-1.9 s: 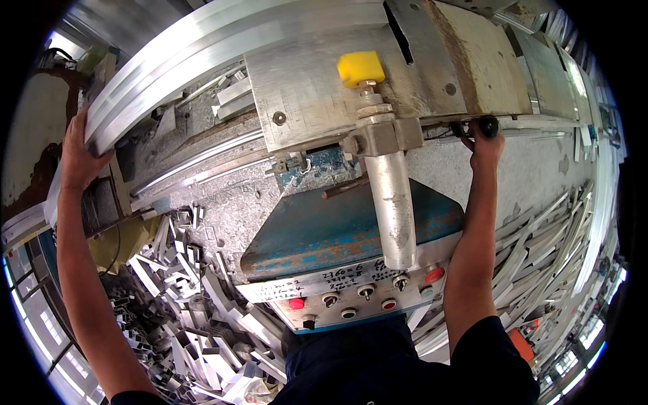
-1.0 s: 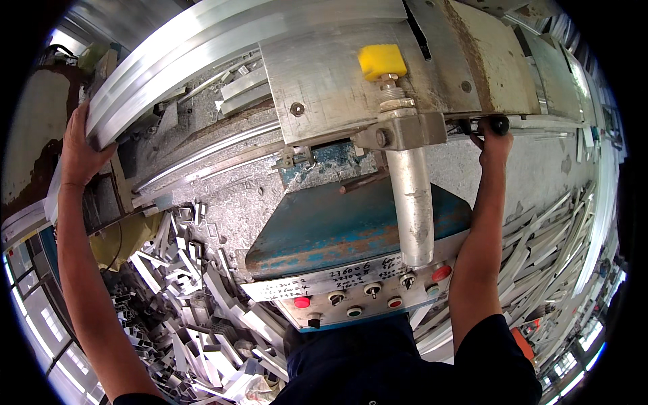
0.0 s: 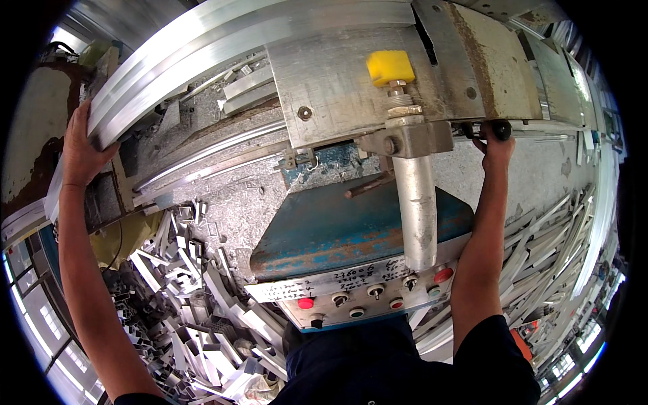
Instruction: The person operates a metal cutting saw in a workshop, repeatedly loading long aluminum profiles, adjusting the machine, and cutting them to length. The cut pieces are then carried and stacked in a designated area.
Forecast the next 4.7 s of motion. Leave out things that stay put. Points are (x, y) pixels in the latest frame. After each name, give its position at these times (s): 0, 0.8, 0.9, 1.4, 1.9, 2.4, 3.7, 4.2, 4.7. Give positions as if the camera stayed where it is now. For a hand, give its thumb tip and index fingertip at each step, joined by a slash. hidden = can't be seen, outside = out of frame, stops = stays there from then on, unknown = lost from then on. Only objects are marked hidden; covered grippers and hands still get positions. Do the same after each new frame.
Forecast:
long aluminum profile: (172, 61) (177, 55) (176, 55) (177, 55) (178, 58) (185, 48) (142, 83) (133, 95) (91, 131)
sliding saw head with control panel: (409, 111) (412, 111) (410, 110) (411, 111) (412, 110) (424, 51) stops
left hand: (106, 142)/(92, 96) (109, 140)/(93, 95) (109, 140)/(93, 96) (109, 139)/(95, 94) (110, 140)/(94, 95) (102, 141)/(87, 104) (123, 123)/(105, 99) (96, 167)/(81, 123) (94, 160)/(74, 126)
right hand: (482, 123)/(486, 122) (483, 123)/(487, 122) (483, 123)/(486, 122) (484, 122)/(486, 122) (484, 123)/(487, 123) (476, 137)/(486, 130) (501, 290)/(513, 279) (412, 313)/(421, 304) (128, 185)/(110, 152)

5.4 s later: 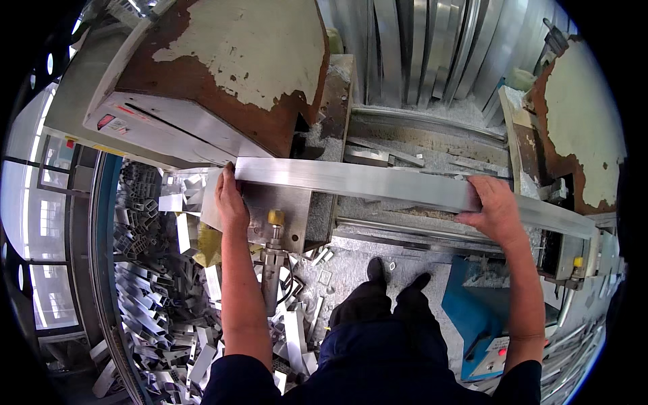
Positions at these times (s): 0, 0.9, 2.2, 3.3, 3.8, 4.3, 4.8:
long aluminum profile: (417, 188) (410, 188) (518, 201) (515, 192) (508, 189) (557, 320) (552, 379)
left hand: (223, 173)/(228, 166) (238, 176)/(230, 168) (491, 214)/(507, 178) (487, 206)/(490, 184) (487, 207)/(489, 181) (547, 336)/(561, 323) (552, 382)/(560, 385)
right hand: (464, 219)/(471, 179) (446, 216)/(447, 173) (495, 350)/(504, 348) (482, 363)/(485, 363) (480, 361)/(486, 360) (554, 379)/(558, 361) unknown

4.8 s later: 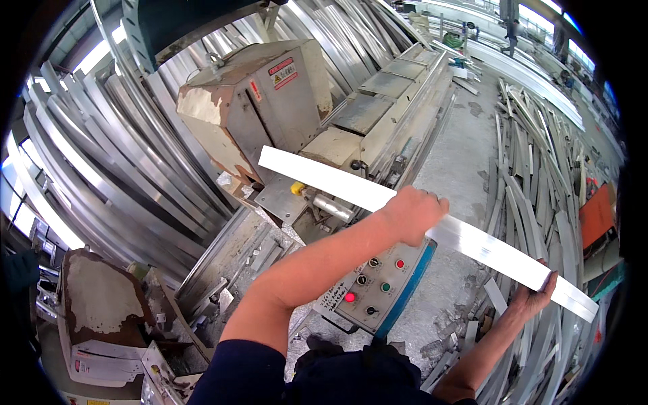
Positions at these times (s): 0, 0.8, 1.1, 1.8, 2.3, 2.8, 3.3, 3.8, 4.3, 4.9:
long aluminum profile: (430, 223) (342, 239) (240, 249) (217, 258) (212, 262) (219, 257) (200, 291) (202, 293) (210, 267) (216, 247)
left hand: (416, 231)/(432, 210) (320, 247)/(327, 227) (193, 315)/(181, 302) (187, 315)/(178, 303) (186, 312)/(178, 302) (189, 315)/(179, 303) (205, 290)/(196, 278) (209, 286)/(198, 274) (221, 274)/(208, 266) (215, 271)/(198, 263)
right hand: (556, 273)/(550, 265) (507, 235)/(500, 230) (272, 211)/(281, 208) (228, 228)/(237, 225) (230, 227)/(236, 224) (231, 226)/(236, 224) (248, 216)/(251, 215) (243, 214)/(246, 214) (259, 256)/(265, 248) (373, 315)/(377, 309)

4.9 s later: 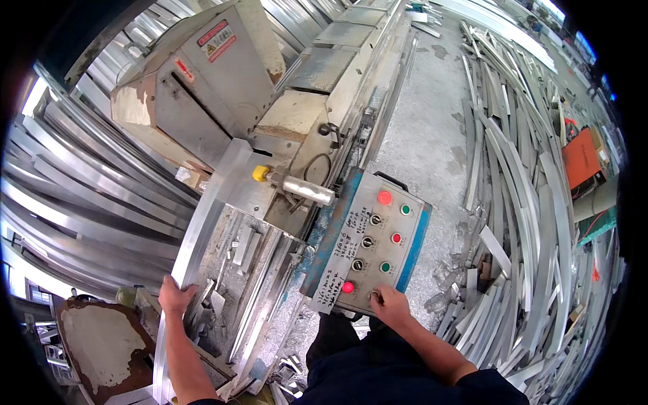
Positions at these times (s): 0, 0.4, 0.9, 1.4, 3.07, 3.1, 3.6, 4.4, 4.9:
long aluminum profile: (187, 263) (188, 257) (180, 284) (183, 294) (182, 295) (182, 296) (182, 281) stops
right hand: (374, 299)/(378, 291) (407, 230)/(410, 215) (410, 224)/(402, 209) (429, 207)/(416, 196) (426, 213)/(420, 211) (426, 213)/(420, 211) (425, 218)/(419, 216) stops

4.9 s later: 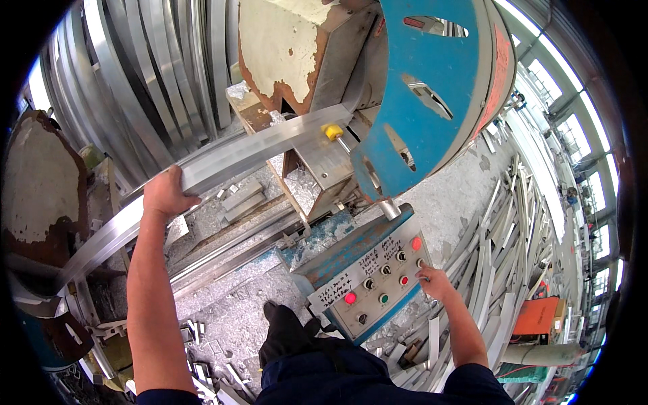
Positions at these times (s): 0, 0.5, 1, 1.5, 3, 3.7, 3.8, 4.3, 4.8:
long aluminum profile: (182, 181) (181, 182) (183, 179) (189, 179) (329, 168) (415, 215) (415, 216) (454, 183) (475, 153)
left hand: (195, 200)/(178, 179) (194, 200)/(177, 182) (195, 199)/(178, 180) (193, 193)/(177, 178) (303, 198)/(309, 167) (421, 225)/(412, 221) (420, 224)/(412, 221) (458, 187)/(452, 188) (478, 156)/(475, 156)
right hand: (423, 282)/(419, 276) (421, 283)/(417, 276) (411, 281)/(410, 275) (405, 284)/(416, 277) (375, 377)/(375, 372) (453, 349)/(449, 350) (458, 342)/(455, 344) (487, 271)/(484, 273) (523, 177)/(522, 178)

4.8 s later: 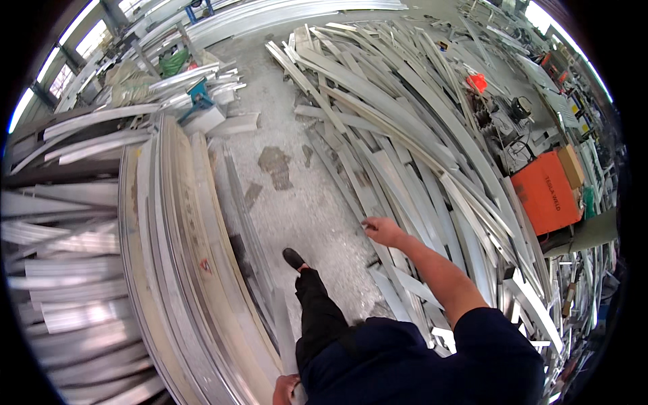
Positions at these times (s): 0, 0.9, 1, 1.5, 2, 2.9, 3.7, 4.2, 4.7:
long aluminum profile: (290, 370) (219, 108) (220, 102) (218, 52) (221, 32) outside outside outside outside
left hand: (300, 376)/(299, 379) (220, 110)/(214, 113) (222, 103)/(217, 106) (219, 51)/(215, 54) (219, 32)/(217, 34) outside outside outside outside
right hand: (370, 233)/(366, 225) (299, 53)/(302, 54) (294, 43)/(296, 44) (290, 41)/(293, 44) (270, 16)/(272, 19) (295, 5)/(294, 7) outside outside outside

